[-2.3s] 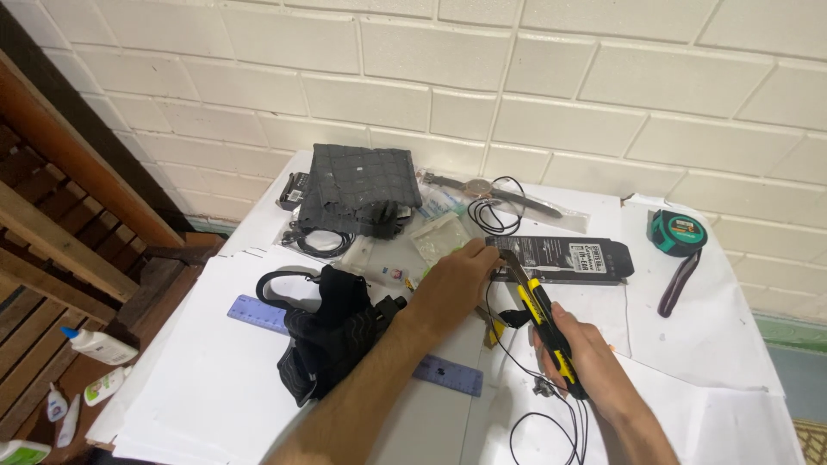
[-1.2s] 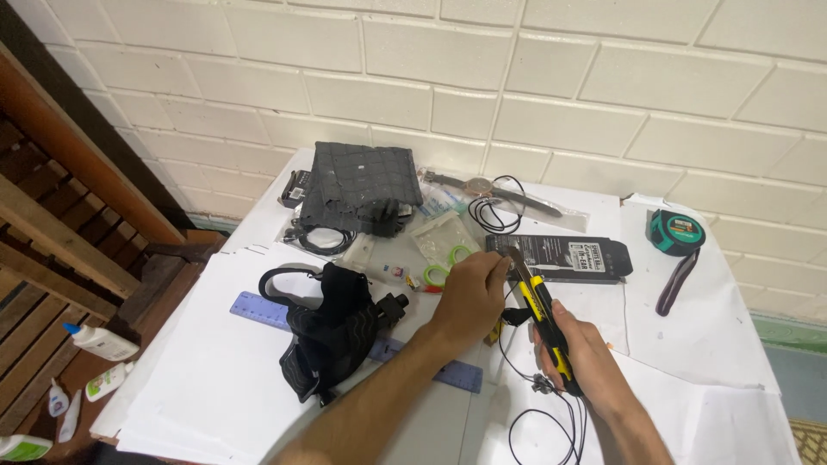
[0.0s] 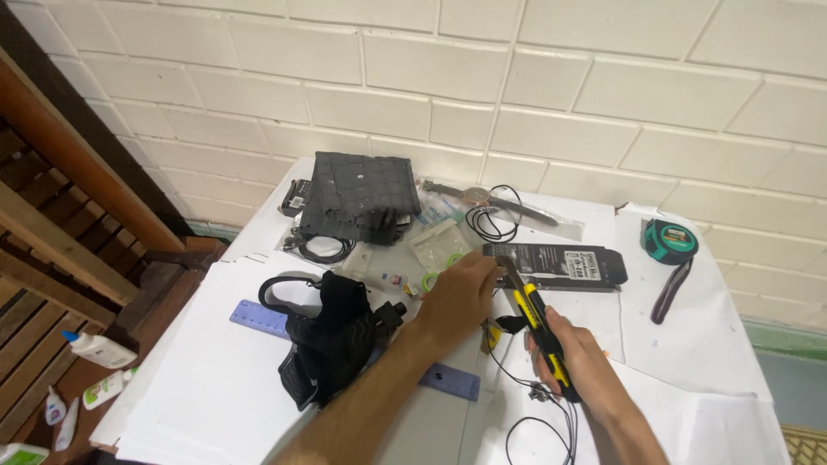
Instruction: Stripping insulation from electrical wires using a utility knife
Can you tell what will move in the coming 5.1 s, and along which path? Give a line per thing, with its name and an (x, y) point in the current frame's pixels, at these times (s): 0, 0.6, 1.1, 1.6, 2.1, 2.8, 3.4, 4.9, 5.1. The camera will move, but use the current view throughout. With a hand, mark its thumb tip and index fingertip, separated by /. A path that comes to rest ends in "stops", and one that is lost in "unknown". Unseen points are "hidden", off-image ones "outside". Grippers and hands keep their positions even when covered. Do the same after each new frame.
yellow and black utility knife: (535, 322) (539, 317) (538, 324) (544, 328) (556, 318) (557, 315) (554, 314) (547, 311) (545, 312)
thin black wire: (508, 373) (510, 370) (507, 373) (507, 375) (522, 372) (523, 366) (525, 368) (504, 378) (504, 378)
right hand: (549, 305)/(531, 359) (551, 303)/(529, 356) (549, 304)/(531, 357) (553, 304)/(530, 356) (540, 327)/(552, 344) (549, 346)/(555, 353) (547, 349)/(546, 347) (549, 352)/(542, 354) (541, 351)/(540, 351)

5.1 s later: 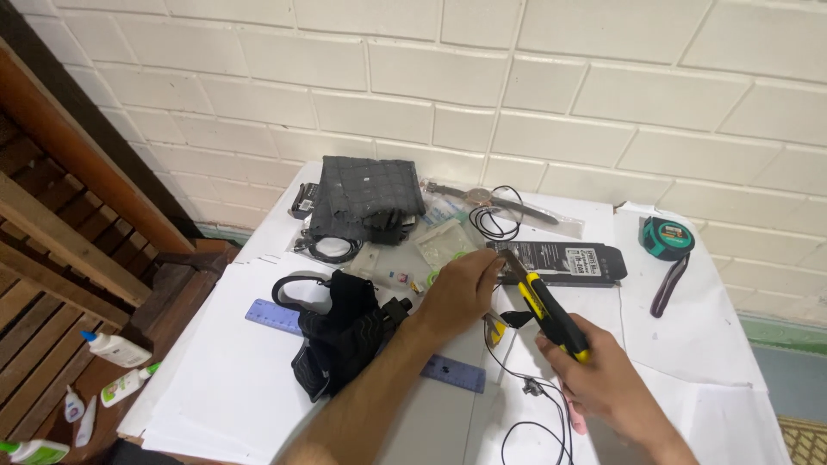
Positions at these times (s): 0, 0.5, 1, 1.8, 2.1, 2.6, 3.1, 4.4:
yellow and black utility knife: (547, 307) (558, 306) (564, 302) (549, 313) (534, 317) (522, 320) (544, 324) (533, 328)
left hand: (500, 263)/(487, 283) (506, 271)/(492, 288) (506, 273)/(497, 286) (505, 276)/(492, 296) (504, 266)/(493, 292) (500, 262)/(490, 292) (513, 272)/(501, 293) (508, 262)/(499, 293)
right hand: (543, 345)/(542, 345) (553, 332)/(564, 353) (562, 327)/(593, 355) (543, 340)/(547, 355) (523, 341)/(524, 357) (506, 342)/(510, 367) (530, 347)/(537, 369) (522, 352)/(528, 368)

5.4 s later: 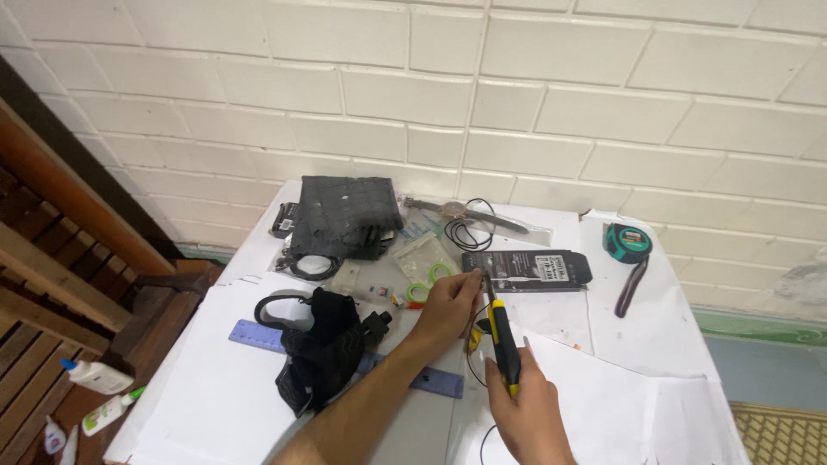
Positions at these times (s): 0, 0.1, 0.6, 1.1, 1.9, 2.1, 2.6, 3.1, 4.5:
thin black wire: (474, 373) (476, 376) (479, 379) (479, 379) (478, 378) (478, 377) (477, 378) (477, 378) (482, 389)
left hand: (479, 271)/(473, 307) (480, 272)/(475, 302) (483, 274)/(476, 308) (481, 273)/(477, 307) (479, 274)/(478, 307) (478, 273)/(477, 306) (478, 273)/(477, 307) (479, 273)/(475, 307) (490, 289)/(476, 315)
right hand: (489, 361)/(496, 373) (491, 360)/(498, 359) (497, 361)/(502, 366) (502, 360)/(504, 360) (501, 367)/(508, 369) (498, 367)/(509, 369) (498, 369)/(510, 377) (494, 372)/(512, 371) (512, 351)/(511, 378)

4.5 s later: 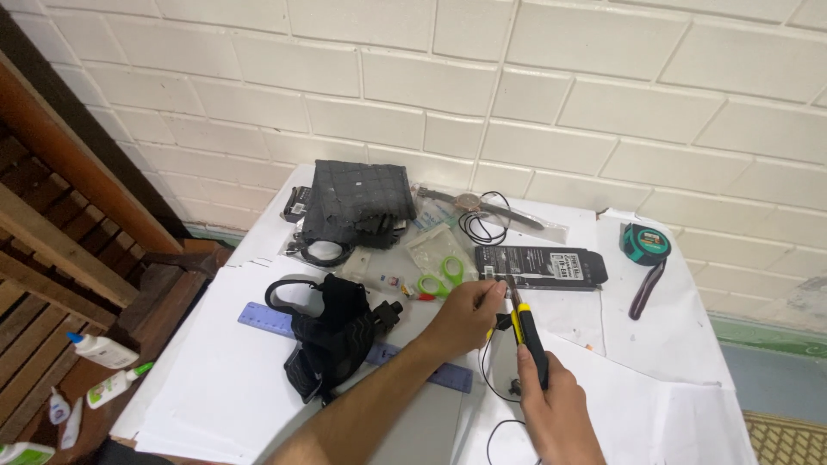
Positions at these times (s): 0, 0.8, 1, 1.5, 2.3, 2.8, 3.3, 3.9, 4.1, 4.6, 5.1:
yellow and black utility knife: (527, 336) (543, 336) (549, 339) (540, 342) (522, 334) (516, 334) (517, 338) (515, 347) stops
thin black wire: (490, 385) (491, 377) (491, 381) (491, 387) (495, 379) (493, 376) stops
left hand: (503, 285)/(487, 311) (499, 296)/(483, 308) (495, 298)/(483, 311) (500, 297)/(481, 311) (497, 279)/(485, 305) (494, 274)/(482, 303) (493, 275)/(480, 305) (493, 269)/(479, 308) stops
right hand: (523, 348)/(519, 376) (547, 339)/(544, 385) (556, 340)/(553, 387) (537, 343)/(537, 386) (513, 350)/(502, 376) (505, 356)/(510, 372) (507, 359)/(518, 355) (504, 369)/(511, 371) (505, 371)/(511, 384) (507, 372)/(517, 369) (504, 371)/(509, 383)

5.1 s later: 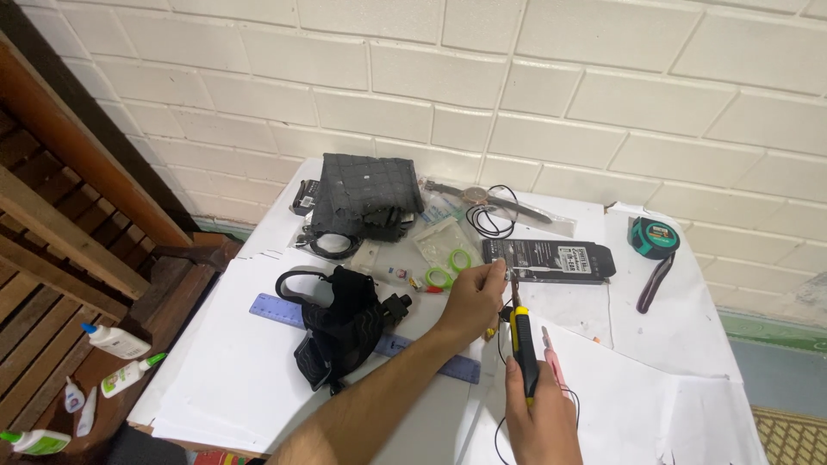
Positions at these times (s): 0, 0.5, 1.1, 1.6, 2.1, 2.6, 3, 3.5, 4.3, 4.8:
yellow and black utility knife: (522, 340) (529, 339) (539, 328) (554, 329) (556, 328) (527, 332) (521, 336) (527, 339) stops
left hand: (502, 260)/(489, 296) (502, 266)/(490, 293) (504, 271)/(485, 296) (508, 284)/(485, 300) (510, 279)/(492, 298) (502, 265)/(487, 297) stops
right hand: (511, 362)/(516, 374) (522, 359)/(536, 352) (535, 340)/(536, 374) (553, 330)/(556, 375) (553, 328)/(558, 374) (517, 346)/(515, 355) (509, 354)/(518, 366) (512, 360)/(521, 367) (514, 368)/(528, 373) (510, 366)/(528, 374)

